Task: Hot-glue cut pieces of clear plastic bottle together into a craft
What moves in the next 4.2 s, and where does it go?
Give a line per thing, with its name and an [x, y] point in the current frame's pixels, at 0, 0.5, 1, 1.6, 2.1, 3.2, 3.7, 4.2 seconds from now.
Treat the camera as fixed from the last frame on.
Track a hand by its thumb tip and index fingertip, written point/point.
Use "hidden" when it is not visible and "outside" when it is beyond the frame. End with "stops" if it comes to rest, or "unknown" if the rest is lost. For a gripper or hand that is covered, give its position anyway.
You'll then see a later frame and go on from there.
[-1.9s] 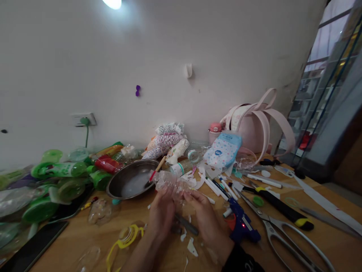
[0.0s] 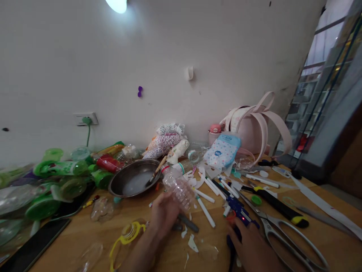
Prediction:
clear plastic bottle with red neck ring: [179, 187] [178, 189] [177, 188] [179, 190] [180, 192] [182, 194] stops
blue hot glue gun: [239, 212] [239, 211] [234, 206] [219, 213] [220, 213] [221, 213] stops
left hand: [174, 190]/[179, 185] [176, 193]/[177, 180] [175, 186]/[179, 183] [183, 192]/[180, 181] [185, 193]/[181, 182] [184, 194]/[183, 185] [182, 195]/[182, 185] [179, 196]/[183, 190]
right hand: [233, 226]/[231, 223] [240, 224]/[247, 219] [226, 213]/[227, 226] [213, 229]/[213, 226] [214, 229]/[214, 229] [216, 227]/[213, 227] stops

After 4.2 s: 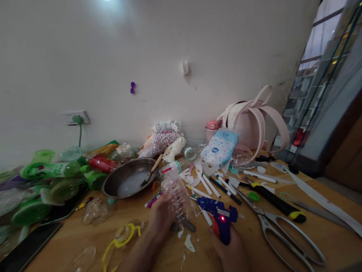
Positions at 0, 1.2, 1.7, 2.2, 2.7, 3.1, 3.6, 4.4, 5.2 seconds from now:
left hand: [174, 196]/[179, 189] [179, 194]/[177, 190] [179, 194]/[174, 186] [178, 194]/[173, 183] [179, 194]/[174, 184] [176, 194]/[181, 195] [180, 194]/[182, 191] [176, 190]/[180, 189] [179, 189]/[174, 185]
right hand: [213, 226]/[211, 223] [212, 226]/[210, 227] [212, 228]/[210, 227] [211, 228]/[210, 228] [210, 228]/[210, 227] [212, 228]/[210, 226] [212, 228]/[211, 227] [214, 233]/[211, 230] [214, 236]/[212, 233]

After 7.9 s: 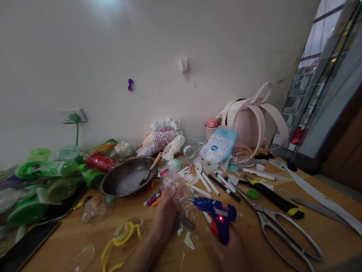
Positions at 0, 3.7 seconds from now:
clear plastic bottle with red neck ring: [178, 193] [165, 186]
left hand: [177, 188]/[177, 182] [155, 180]/[165, 177]

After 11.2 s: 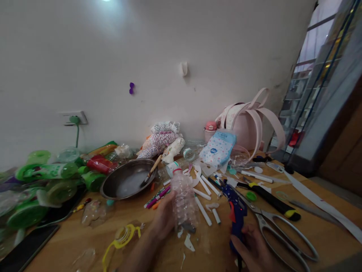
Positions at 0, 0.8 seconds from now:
clear plastic bottle with red neck ring: [183, 200] [178, 190]
blue hot glue gun: [236, 206] [246, 219]
left hand: [177, 190]/[186, 192] [172, 186]/[177, 182]
right hand: [232, 230]/[237, 232] [229, 226]/[226, 234]

